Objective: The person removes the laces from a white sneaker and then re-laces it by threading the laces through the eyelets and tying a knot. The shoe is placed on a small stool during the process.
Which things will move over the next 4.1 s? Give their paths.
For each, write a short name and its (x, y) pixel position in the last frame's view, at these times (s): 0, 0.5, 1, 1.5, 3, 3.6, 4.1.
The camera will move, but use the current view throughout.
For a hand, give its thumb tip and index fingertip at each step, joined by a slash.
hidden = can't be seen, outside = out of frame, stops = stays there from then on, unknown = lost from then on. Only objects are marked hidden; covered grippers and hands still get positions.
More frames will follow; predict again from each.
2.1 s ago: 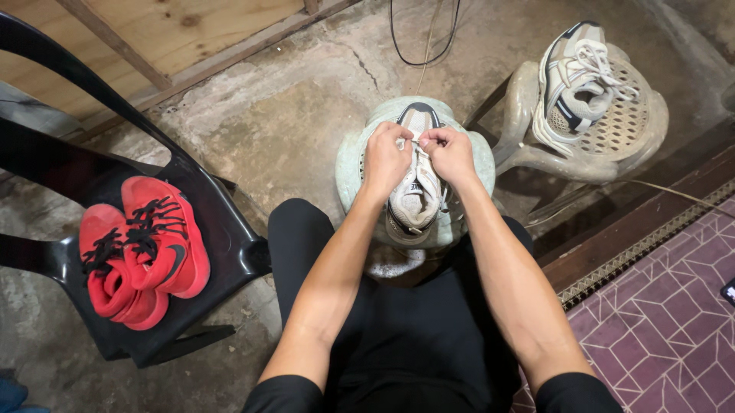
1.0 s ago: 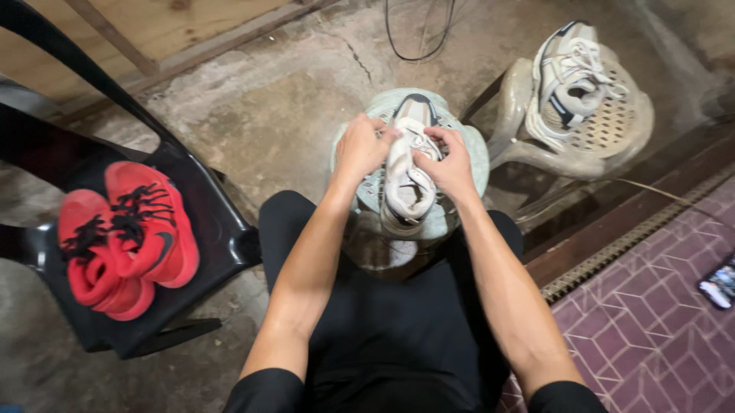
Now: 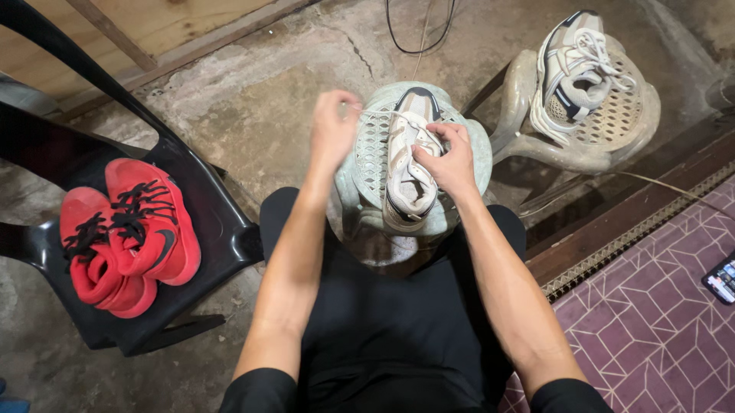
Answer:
white shoelace: (397, 118) (400, 120) (411, 116) (415, 123) (423, 122) (410, 120) (402, 119)
left hand: (354, 107)/(350, 99) (358, 98)/(359, 94) (418, 115)/(419, 88) (416, 123)/(424, 86) (427, 131)/(427, 85) (412, 129)/(396, 108) (394, 123)/(394, 117)
right hand: (415, 150)/(428, 130) (410, 153)/(430, 127) (411, 130)/(420, 95) (413, 139)/(418, 129) (428, 149)/(426, 118) (421, 118)/(421, 111) (406, 127)/(410, 127)

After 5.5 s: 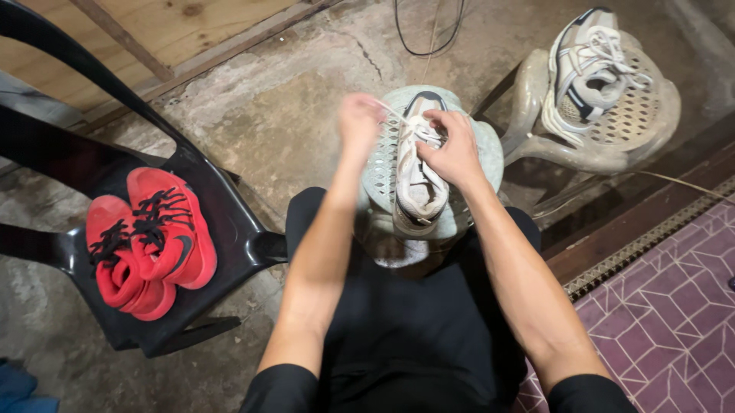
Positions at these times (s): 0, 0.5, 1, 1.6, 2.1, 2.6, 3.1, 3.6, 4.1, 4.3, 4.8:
white shoelace: (408, 123) (425, 125) (377, 112) (406, 120) (405, 125) (438, 139) (423, 131) (434, 105) (445, 39) stops
left hand: (374, 106)/(373, 100) (405, 126)/(404, 122) (308, 86)/(318, 82) (367, 102)/(368, 101) (372, 118)/(354, 115) (415, 138)/(406, 124) (414, 142)/(406, 129) (421, 63)/(426, 70) outside outside outside
right hand: (419, 145)/(427, 120) (428, 152)/(460, 107) (425, 153)/(456, 111) (425, 154)/(449, 117) (426, 157)/(446, 122) (471, 146)/(473, 134) (441, 129)/(445, 145) (458, 56)/(450, 61) outside outside outside

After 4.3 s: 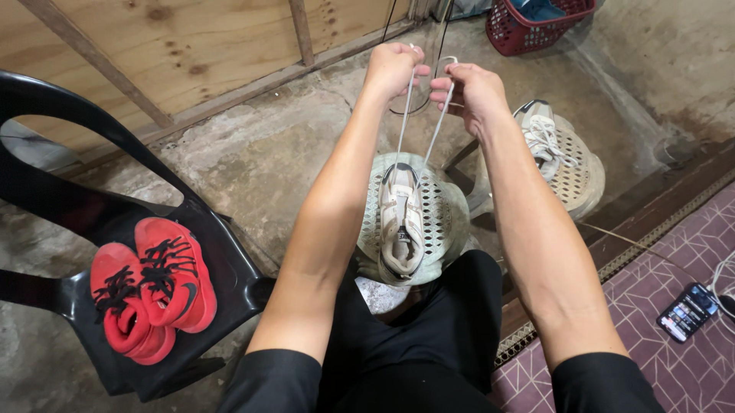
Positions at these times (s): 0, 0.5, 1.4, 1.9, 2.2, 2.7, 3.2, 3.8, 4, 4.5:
white shoelace: (420, 126) (419, 127) (407, 180) (408, 186) (407, 187) (414, 157) (415, 140) (445, 174) (443, 183) (406, 181)
left hand: (419, 50)/(422, 58) (414, 49)/(421, 53) (400, 180)/(393, 180) (395, 181)/(392, 181) (391, 180)/(391, 178) (414, 114)/(420, 113) (423, 90)/(430, 80) (408, 146)/(410, 151) (399, 158)/(398, 164) (415, 176)/(413, 176)
right hand: (454, 67)/(445, 69) (453, 65)/(445, 68) (421, 182)/(420, 183) (432, 172)/(434, 175) (426, 174)/(425, 176) (434, 117)/(427, 113) (439, 94)/(431, 90) (491, 126)/(495, 134) (496, 162)/(496, 165) (416, 179)/(412, 171)

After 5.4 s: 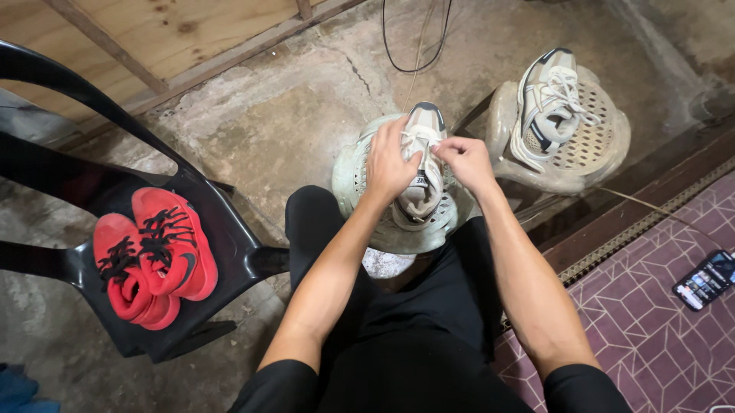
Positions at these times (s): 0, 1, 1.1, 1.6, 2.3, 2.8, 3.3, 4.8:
white shoelace: (421, 139) (422, 140) (422, 140) (405, 140) (405, 142) (405, 137) (418, 139) (403, 140)
left hand: (415, 154)/(402, 120) (411, 142)/(402, 137) (420, 155)/(405, 141) (395, 146)/(399, 140) (400, 147)/(404, 143) (377, 131)/(379, 124) (396, 153)/(396, 150) (394, 142)/(388, 148)
right hand: (437, 149)/(436, 150) (442, 142)/(436, 139) (440, 143)/(436, 140) (414, 148)/(417, 145) (413, 151)/(414, 144) (420, 160)/(427, 137) (423, 161)/(461, 134) (425, 163)/(446, 139)

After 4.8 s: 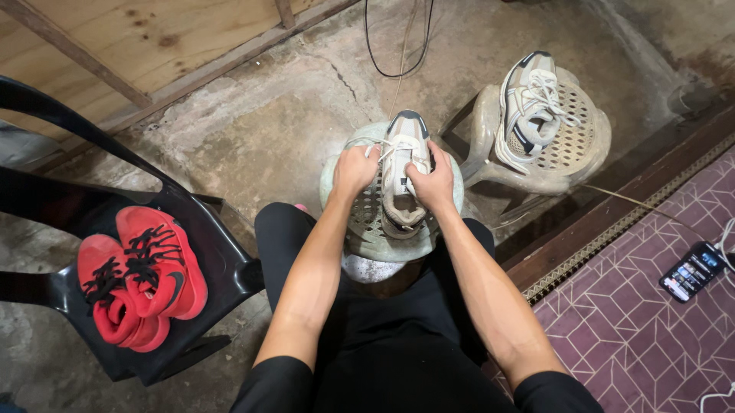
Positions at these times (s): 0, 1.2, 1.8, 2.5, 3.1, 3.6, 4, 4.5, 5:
white shoelace: (387, 145) (399, 146) (395, 148) (398, 147) (389, 151) (388, 137) (399, 131) (372, 132) (384, 133)
left hand: (378, 147)/(373, 153) (384, 155)/(385, 153) (382, 157)/(391, 151) (387, 151)/(386, 151) (379, 144)/(381, 160) (374, 113)/(391, 107) (322, 95)/(343, 102) (352, 92)/(363, 81) (360, 91)/(373, 85)
right hand: (410, 166)/(430, 141) (410, 168)/(429, 145) (412, 168)/(429, 145) (410, 168)/(428, 144) (410, 168)/(428, 145) (403, 149)/(416, 122) (435, 133)/(436, 132) (391, 142)/(393, 111) (396, 148)/(394, 141)

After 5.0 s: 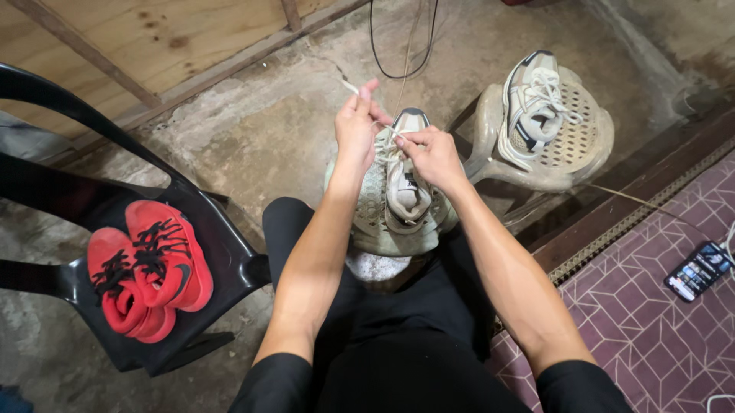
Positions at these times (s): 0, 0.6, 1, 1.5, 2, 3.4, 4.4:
white shoelace: (389, 130) (414, 142) (402, 144) (401, 144) (399, 144) (443, 154) (446, 155)
left hand: (365, 88)/(378, 82) (410, 128)/(408, 129) (423, 154)/(417, 147) (419, 152)/(418, 145) (421, 153)/(417, 149) (407, 159)/(378, 127) (404, 158)/(384, 129)
right hand: (400, 144)/(399, 137) (416, 167)/(432, 138) (435, 157)/(431, 146) (438, 158)/(429, 146) (438, 159)/(429, 147) (511, 131)/(509, 132) (493, 125)/(488, 116)

